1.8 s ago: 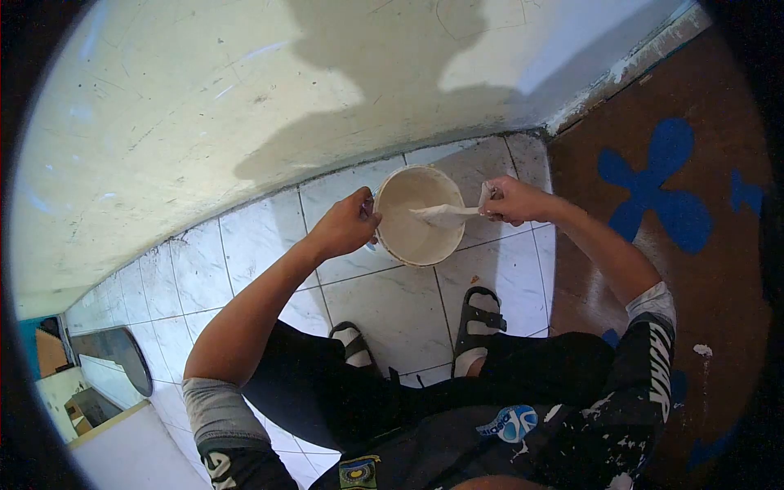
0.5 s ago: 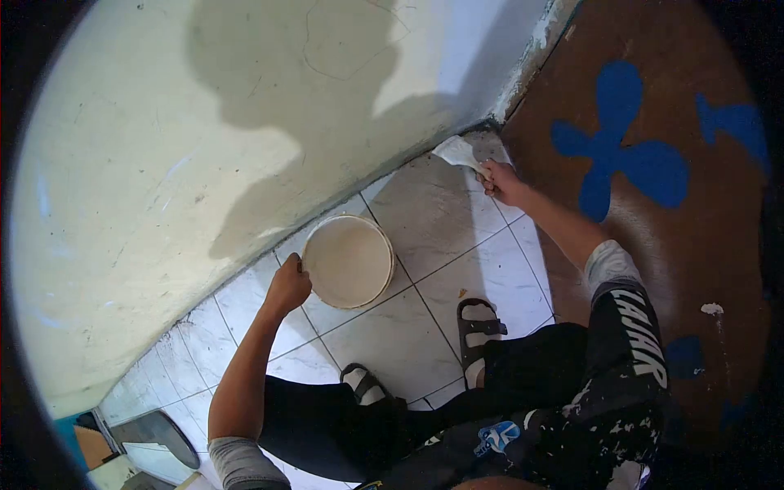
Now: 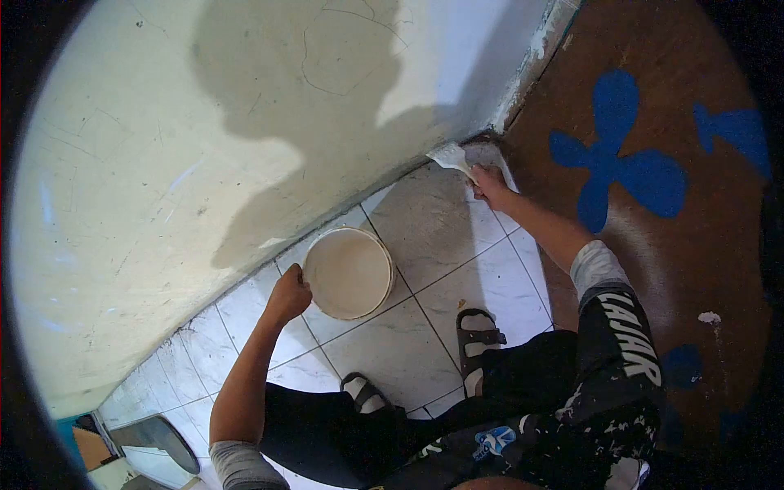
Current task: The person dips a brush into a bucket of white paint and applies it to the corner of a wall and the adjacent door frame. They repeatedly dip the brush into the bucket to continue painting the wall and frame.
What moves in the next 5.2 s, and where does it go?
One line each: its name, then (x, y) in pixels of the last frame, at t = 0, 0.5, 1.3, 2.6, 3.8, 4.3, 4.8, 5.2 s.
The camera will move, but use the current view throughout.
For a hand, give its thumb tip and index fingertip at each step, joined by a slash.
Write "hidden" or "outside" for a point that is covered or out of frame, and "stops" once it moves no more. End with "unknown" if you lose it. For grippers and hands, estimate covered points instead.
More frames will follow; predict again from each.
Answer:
white paint brush: (457, 162) (473, 119) (460, 164) (480, 158) (478, 161) (443, 166) (461, 97) (456, 59)
right hand: (472, 164)/(469, 173) (493, 143)/(491, 152) (470, 169)/(470, 179) (490, 165)/(490, 174) (491, 174)/(490, 181) (450, 174)/(452, 185) (485, 114)/(481, 125) (479, 95)/(476, 109)

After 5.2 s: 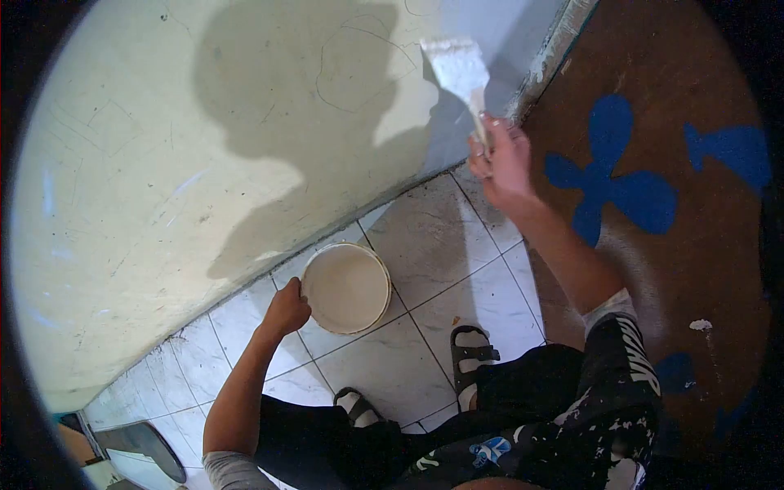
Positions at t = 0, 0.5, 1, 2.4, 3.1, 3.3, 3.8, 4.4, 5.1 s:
white paint brush: (464, 82) (438, 168) (436, 188) (433, 176) (449, 135) (469, 83) (447, 112) (443, 198) (439, 181)
right hand: (484, 118)/(481, 131) (450, 189)/(452, 198) (443, 194)/(445, 203) (445, 193)/(447, 199) (462, 150)/(464, 160) (493, 110)/(496, 124) (462, 142)/(463, 151) (448, 204)/(453, 212) (445, 185)/(447, 194)

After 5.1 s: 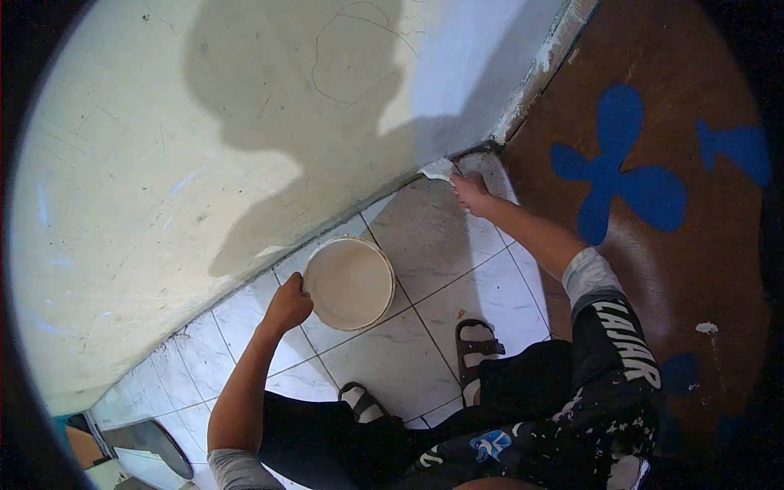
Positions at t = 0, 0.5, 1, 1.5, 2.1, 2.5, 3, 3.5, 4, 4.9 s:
white paint brush: (443, 173) (462, 181) (450, 176) (442, 165) (467, 165) (457, 169) (467, 161) (448, 180) (450, 179) (461, 143)
right hand: (450, 176)/(451, 186) (473, 185)/(472, 191) (464, 186)/(464, 165) (452, 167)/(456, 159) (476, 173)/(485, 164) (466, 179)/(473, 162) (474, 182)/(483, 167) (455, 196)/(463, 181) (459, 199)/(468, 185) (474, 171)/(485, 158)

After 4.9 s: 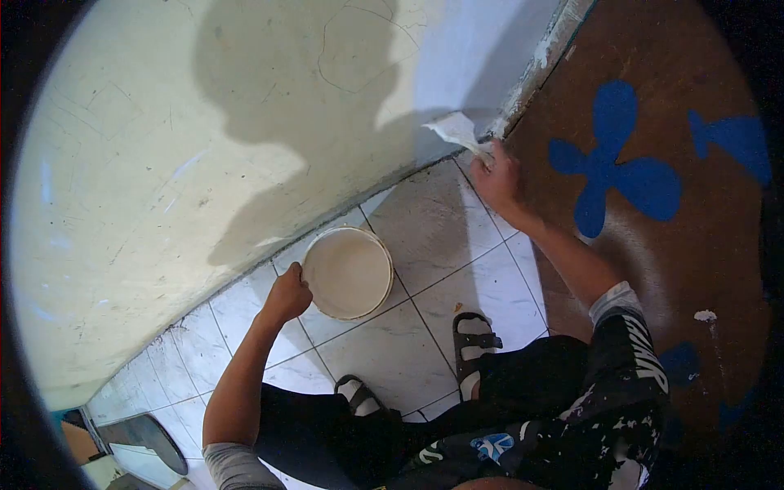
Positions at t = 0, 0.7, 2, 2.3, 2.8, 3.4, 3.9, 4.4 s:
white paint brush: (462, 135) (469, 166) (436, 181) (430, 175) (438, 132) (470, 163) (498, 118) (465, 176)
white paint bucket: (347, 272) (346, 274) (349, 272) (350, 272) (352, 272) (347, 276) (345, 295) (345, 295)
left hand: (305, 280)/(300, 277) (307, 280)/(300, 279) (304, 283)/(300, 276) (303, 282)/(300, 277) (304, 285)/(299, 276) (309, 292)/(308, 289) stops
right hand: (475, 163)/(486, 150) (478, 182)/(485, 168) (446, 199)/(455, 178) (438, 187)/(447, 173) (457, 166)/(469, 157) (479, 177)/(486, 163) (508, 155)/(518, 141) (481, 185)/(486, 179)

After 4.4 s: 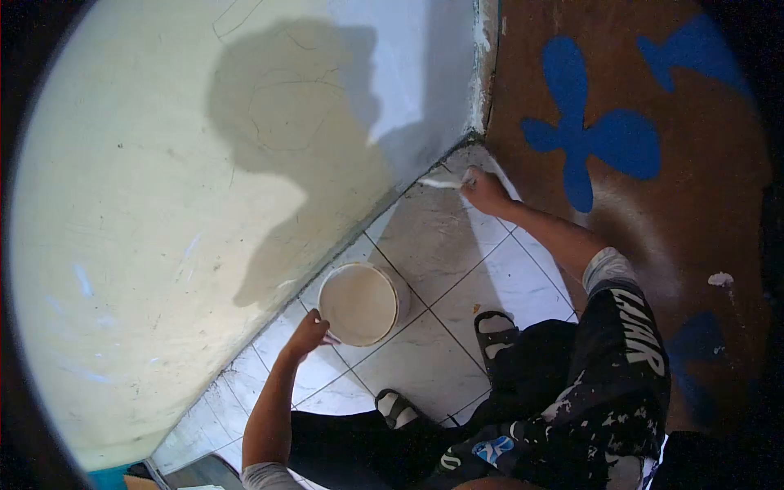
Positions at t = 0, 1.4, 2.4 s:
white paint brush: (446, 183) (320, 366) (326, 366)
left hand: (329, 325)/(329, 319) (334, 467)/(331, 456) (343, 450)/(336, 435)
right hand: (463, 188)/(468, 179) (336, 373)/(327, 363) (336, 361)/(333, 353)

